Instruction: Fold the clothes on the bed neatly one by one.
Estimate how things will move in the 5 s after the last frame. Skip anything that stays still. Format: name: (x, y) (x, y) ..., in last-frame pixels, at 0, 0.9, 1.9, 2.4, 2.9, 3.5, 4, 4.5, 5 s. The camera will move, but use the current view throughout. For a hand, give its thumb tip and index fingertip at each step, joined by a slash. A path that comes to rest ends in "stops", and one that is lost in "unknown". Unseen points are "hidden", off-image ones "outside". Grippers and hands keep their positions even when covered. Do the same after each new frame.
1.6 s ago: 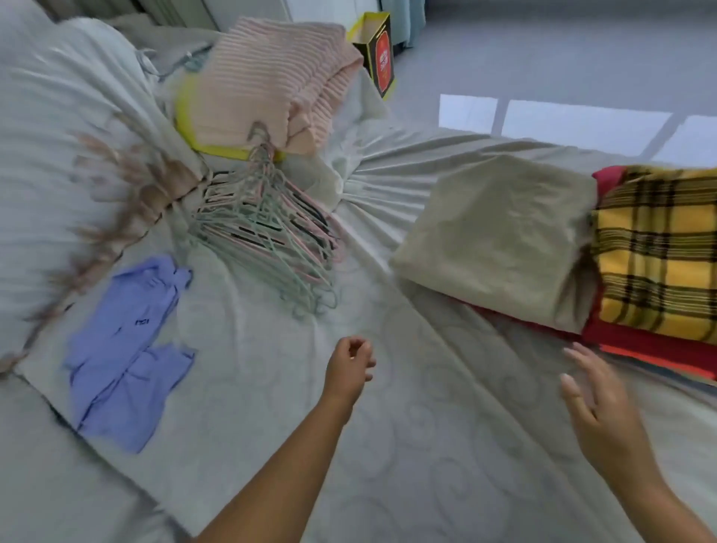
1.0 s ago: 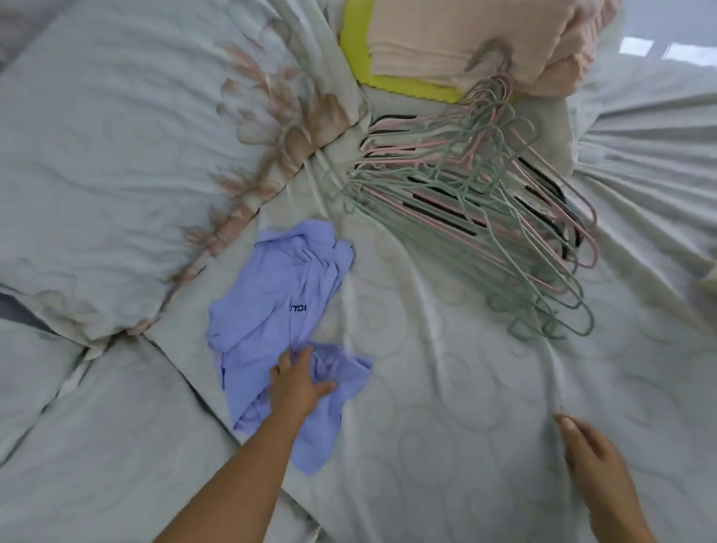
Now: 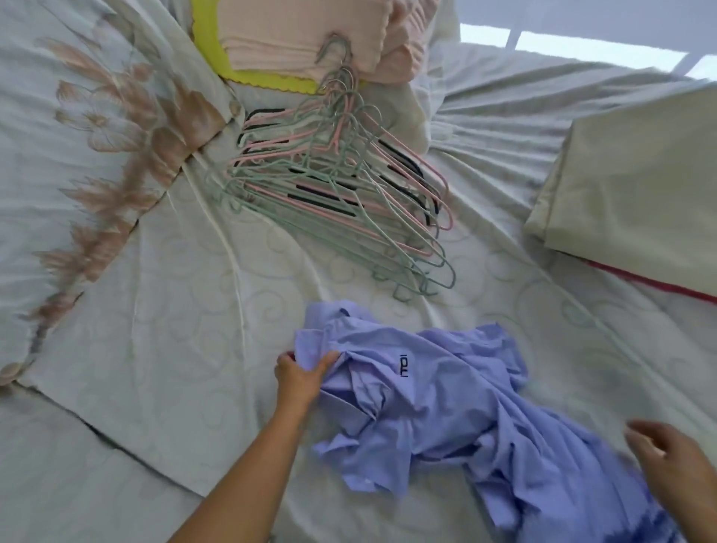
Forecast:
lavender polo shirt: (465, 420) (422, 389) hidden hidden hidden hidden hidden hidden outside
left hand: (348, 350)/(311, 350) (377, 334)/(374, 292) outside unknown
right hand: (568, 404)/(571, 399) (477, 360)/(455, 355) (600, 470)/(633, 499) unknown

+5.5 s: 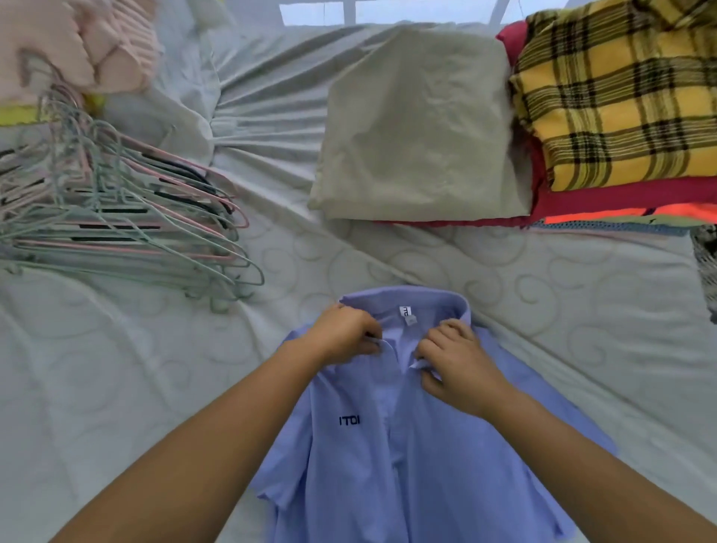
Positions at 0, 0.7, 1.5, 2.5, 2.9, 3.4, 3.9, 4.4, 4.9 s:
lavender polo shirt: (414, 442) (416, 440) (408, 442) (417, 449) (414, 452) (412, 456) (414, 463) (411, 453) (405, 440)
left hand: (377, 339)/(378, 334) (400, 339)/(396, 343) (396, 334)/(395, 339) (388, 342)/(375, 338) (395, 362)/(394, 359) (394, 360)/(398, 362) (395, 357)/(401, 362) (370, 344)/(372, 344) (312, 310)/(300, 316)
right hand: (425, 364)/(429, 366) (410, 332)/(411, 342) (411, 351)/(410, 355) (410, 357)/(405, 351) (400, 362)/(398, 359) (401, 364)/(396, 359) (402, 361)/(417, 369) (402, 354)/(404, 345) (492, 346)/(505, 352)

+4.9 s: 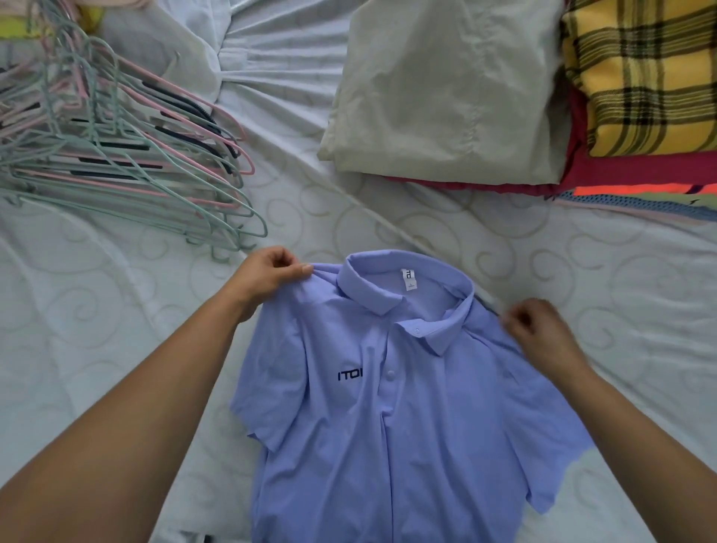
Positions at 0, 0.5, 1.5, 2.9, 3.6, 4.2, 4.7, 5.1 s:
lavender polo shirt: (398, 403) (397, 416) outside hidden hidden hidden (430, 391) (413, 383)
left hand: (314, 267)/(301, 271) (290, 265)/(288, 275) unknown
right hand: (497, 320)/(510, 327) (516, 330)/(515, 339) outside unknown

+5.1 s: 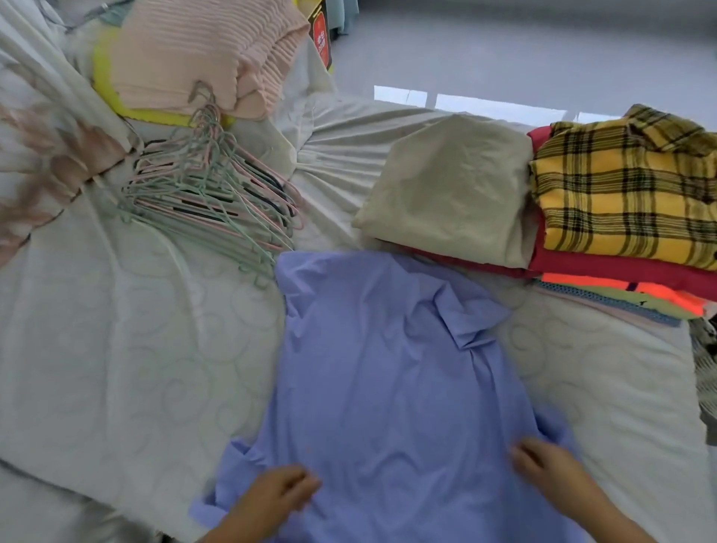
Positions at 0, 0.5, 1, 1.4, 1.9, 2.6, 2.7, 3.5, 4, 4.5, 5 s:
lavender polo shirt: (392, 397) (398, 358) (394, 362) (393, 386) (424, 395) (436, 373) (437, 366) (439, 429) (446, 434) (423, 426) (412, 402)
left hand: (340, 489)/(328, 512) (298, 261)/(283, 268) (269, 294)/(259, 287) (266, 456)/(242, 459) (442, 519)/(416, 446) (305, 241)/(303, 240) (355, 215)/(352, 207) outside/(358, 502) (422, 539)/(418, 501) (351, 425)/(390, 437) (418, 450)/(400, 425)
right hand: (500, 420)/(509, 440) (494, 277)/(502, 283) (498, 285)/(516, 270) (475, 348)/(484, 334) (399, 435)/(369, 449) (394, 470)/(387, 454) (422, 504)/(413, 491) (460, 536)/(466, 521) (541, 513)/(559, 510) (412, 532)/(414, 508) (494, 314)/(494, 329)

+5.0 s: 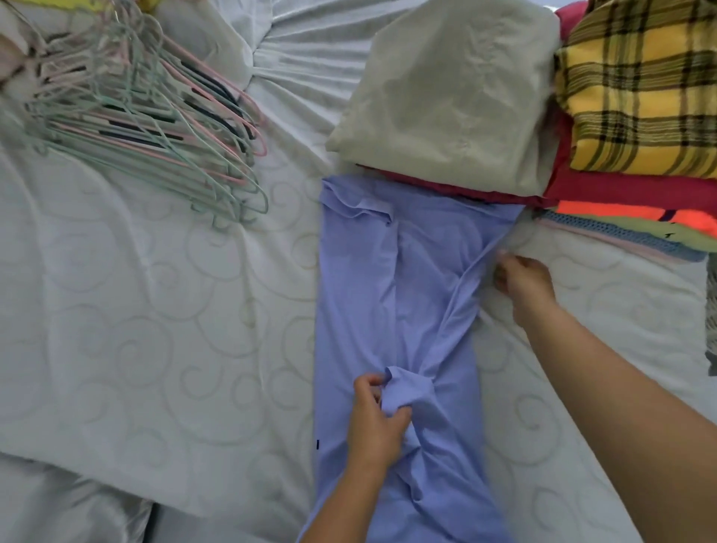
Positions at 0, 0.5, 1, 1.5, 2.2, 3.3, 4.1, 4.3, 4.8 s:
lavender polo shirt: (401, 358) (381, 335) (388, 372) (390, 398) (393, 415) (390, 341) (399, 387) (396, 383) (397, 381)
left hand: (407, 405)/(388, 380) (347, 445)/(331, 422) (361, 443)/(329, 446) (333, 488)/(323, 486) (342, 516)/(334, 518) (347, 386)/(329, 378) (354, 262)/(336, 251) (327, 294)/(305, 299) (325, 311)/(325, 314)
right hand: (496, 253)/(495, 270) (391, 188)/(407, 184) (442, 428)/(464, 433) outside (487, 520)/(483, 519) (451, 409)/(441, 405) (453, 303)/(457, 300) (459, 316)/(484, 306) (448, 323)/(463, 335)

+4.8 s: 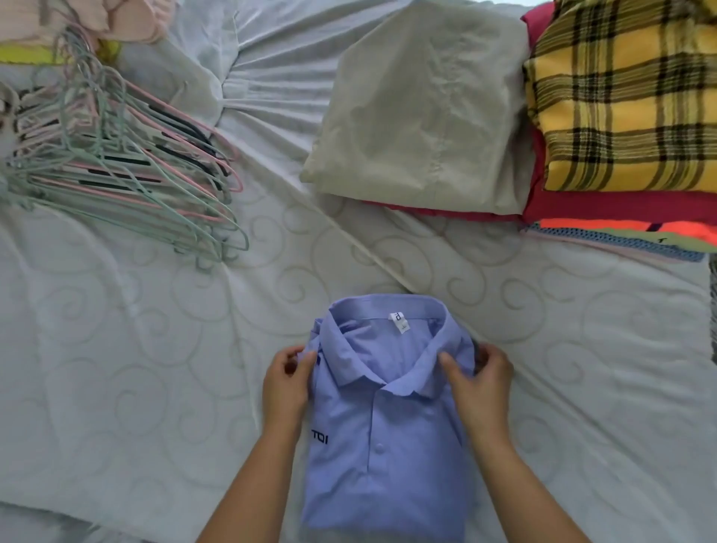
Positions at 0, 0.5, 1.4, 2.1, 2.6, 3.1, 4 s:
lavender polo shirt: (389, 416) (386, 409) (504, 459) outside outside outside (716, 105)
left hand: (313, 348)/(313, 351) (296, 323)/(300, 320) (440, 429)/(418, 376) outside (694, 75)/(646, 79) (705, 31)/(617, 85) (676, 34)/(603, 103)
right hand: (436, 354)/(455, 360) (453, 320)/(442, 322) (572, 419)/(550, 394) outside outside outside outside

